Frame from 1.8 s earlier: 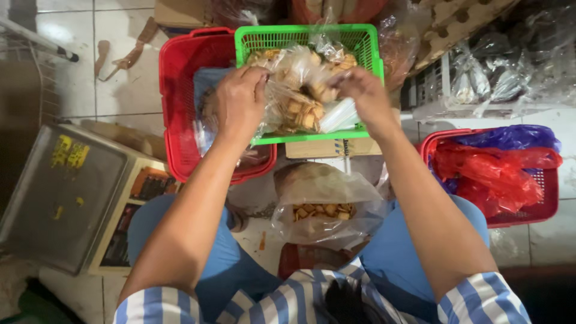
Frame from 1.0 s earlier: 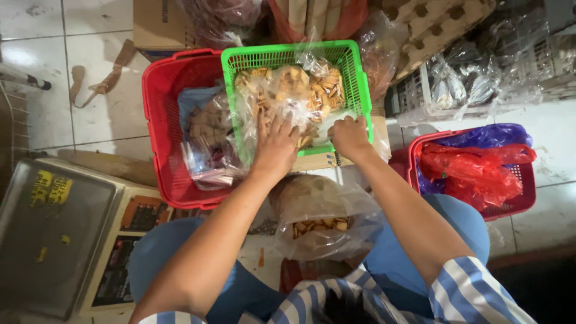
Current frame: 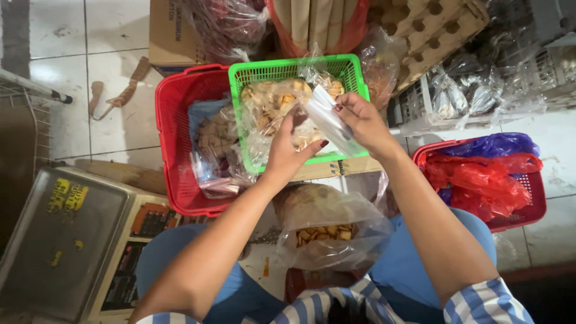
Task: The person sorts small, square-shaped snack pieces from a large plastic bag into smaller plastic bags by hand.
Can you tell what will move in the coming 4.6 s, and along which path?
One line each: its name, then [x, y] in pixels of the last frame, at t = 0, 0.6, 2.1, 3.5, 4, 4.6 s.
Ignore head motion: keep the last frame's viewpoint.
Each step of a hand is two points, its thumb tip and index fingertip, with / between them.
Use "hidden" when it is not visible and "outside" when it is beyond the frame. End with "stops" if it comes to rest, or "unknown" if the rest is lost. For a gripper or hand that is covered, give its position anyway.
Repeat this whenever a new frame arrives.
stack of empty clear plastic bags: [330, 121] [320, 120] [340, 125] [340, 112] stops
small clear plastic bag: hidden hidden [278, 120] [308, 172] [302, 179] [310, 177]
left hand: [324, 145]/[297, 104] [298, 133]/[300, 123] [250, 111]/[246, 119] [284, 166]/[287, 165] [295, 180]/[287, 166] [296, 182]/[294, 174]
right hand: [337, 110]/[336, 110] [330, 117]/[325, 109] [337, 128]/[368, 95] [335, 170]/[339, 171] [315, 194]/[314, 179] [323, 177]/[315, 166]

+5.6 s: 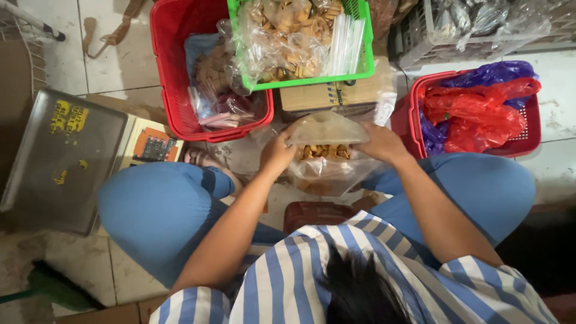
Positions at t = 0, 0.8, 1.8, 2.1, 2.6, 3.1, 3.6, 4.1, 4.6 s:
small clear plastic bag: [270, 135] [275, 135] [276, 118] [277, 115] [245, 119] [246, 127] [236, 147] [250, 120] [249, 133]
large clear bag of square snacks: [326, 151] [322, 149] [321, 143] [322, 144] [307, 147] [312, 142] [317, 132] [319, 133] [320, 140]
left hand: [295, 146]/[290, 133] [285, 128]/[291, 135] [311, 144]/[297, 127] [297, 123]/[295, 124] [272, 113]/[267, 117] [284, 129]/[269, 127] [267, 154]/[263, 150] [287, 135]/[274, 128] [283, 142]/[273, 143]
right hand: [354, 149]/[361, 123] [358, 137]/[350, 140] [355, 111]/[356, 107] [314, 155]/[317, 152] [332, 161]/[332, 142] [333, 129]/[333, 123] [348, 100]/[342, 96] [338, 100]/[340, 94] [342, 110]/[348, 98]

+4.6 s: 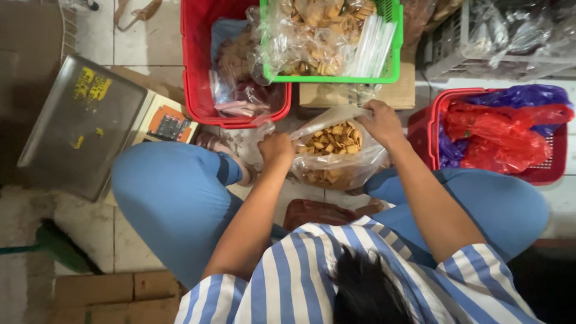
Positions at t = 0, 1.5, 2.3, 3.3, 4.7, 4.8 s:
small clear plastic bag: [262, 131] [247, 101] [248, 147] [246, 104] [269, 117] [271, 122]
large clear bag of square snacks: [333, 146] [317, 136] [310, 152] [319, 142] [329, 138] [332, 141]
left hand: [295, 144]/[285, 143] [284, 104]/[274, 108] [287, 152]/[274, 155] [289, 113]/[274, 111] [290, 122]/[289, 123] [293, 124]/[290, 121]
right hand: [359, 118]/[366, 107] [346, 144]/[367, 162] [328, 129]/[325, 119] [355, 111]/[361, 109] [371, 122]/[379, 143] [375, 126]/[389, 150]

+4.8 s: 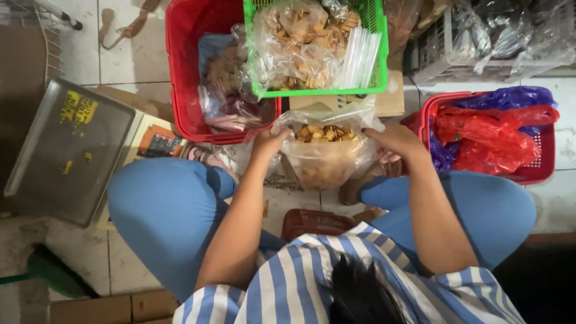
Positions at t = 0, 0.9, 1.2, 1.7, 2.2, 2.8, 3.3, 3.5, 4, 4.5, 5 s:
small clear plastic bag: [265, 129] [273, 138] [260, 121] [268, 118] [270, 113] [279, 107] [255, 103] [255, 102] [270, 99] [301, 111] [319, 117]
handful of square snack pieces: hidden hidden hidden hidden hidden hidden hidden hidden hidden [326, 129] [347, 136]
left hand: [287, 130]/[284, 126] [282, 132]/[289, 132] [301, 132]/[289, 117] [297, 118]/[292, 121] [311, 126]/[297, 116] [311, 125]/[308, 103] [283, 122]/[278, 103] [278, 118]/[272, 88] [286, 109]/[283, 97] [295, 108]/[288, 96] [322, 117]/[315, 114]
right hand: [367, 129]/[381, 152] [384, 135]/[374, 126] [387, 138]/[373, 128] [343, 123]/[350, 100] [343, 112]/[344, 103] [331, 138]/[326, 126] [323, 160]/[319, 120] [316, 162]/[311, 120] [324, 142]/[322, 124] [328, 135]/[327, 123] [348, 131]/[343, 121]

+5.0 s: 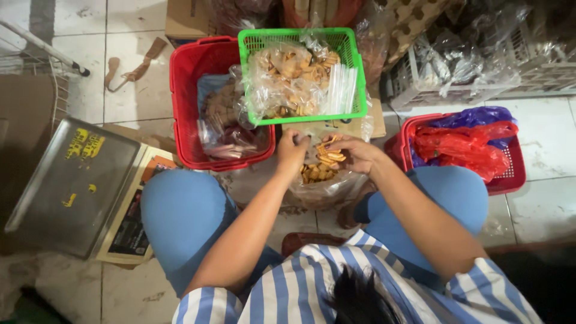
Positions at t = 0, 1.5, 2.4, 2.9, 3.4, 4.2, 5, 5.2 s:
small clear plastic bag: [304, 140] [314, 149] [282, 139] [289, 147] [282, 139] [294, 138] [337, 151] [337, 150]
handful of square snack pieces: [330, 153] [318, 152] hidden hidden hidden hidden hidden hidden
handful of square snack pieces: hidden hidden hidden hidden hidden [319, 156] [345, 160] [342, 157]
left hand: [307, 139]/[301, 137] [313, 145]/[314, 138] [276, 135]/[276, 130] [282, 140]/[282, 136] [275, 136]/[275, 130] [287, 135]/[287, 130] [338, 151]/[340, 141] [333, 151]/[335, 141]
right hand: [330, 148]/[325, 140] [321, 158]/[320, 149] [306, 175]/[306, 160] [307, 184]/[310, 178] [310, 179]/[311, 175] [320, 171]/[312, 155] [341, 151]/[335, 144] [341, 148]/[337, 143]

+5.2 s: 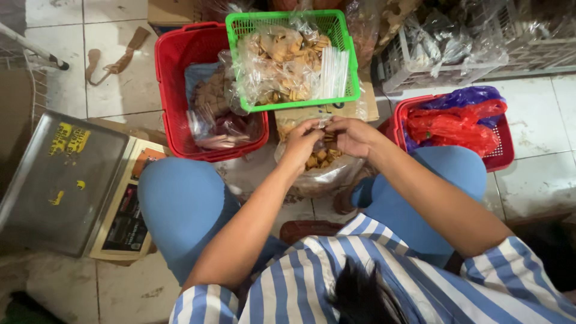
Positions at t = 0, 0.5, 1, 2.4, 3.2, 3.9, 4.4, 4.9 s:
small clear plastic bag: [324, 131] [295, 113] [285, 117] [286, 118] [327, 137] [318, 131] [293, 121] [292, 119]
handful of square snack pieces: [329, 138] [292, 117] [282, 121] [282, 122] hidden hidden hidden hidden
handful of square snack pieces: hidden hidden hidden hidden [337, 138] [317, 135] [291, 120] [289, 120]
left hand: [320, 132]/[323, 122] [281, 110]/[283, 103] [272, 115]/[275, 107] [272, 114]/[276, 107] [324, 133]/[326, 124] [311, 127]/[314, 119] [279, 119]/[280, 107] [278, 116]/[281, 107]
right hand: [328, 129]/[325, 124] [321, 134]/[318, 131] [304, 174]/[289, 154] [304, 166]/[298, 159] [329, 127]/[326, 128] [327, 121]/[321, 122] [324, 151]/[320, 142] [302, 165]/[308, 136]

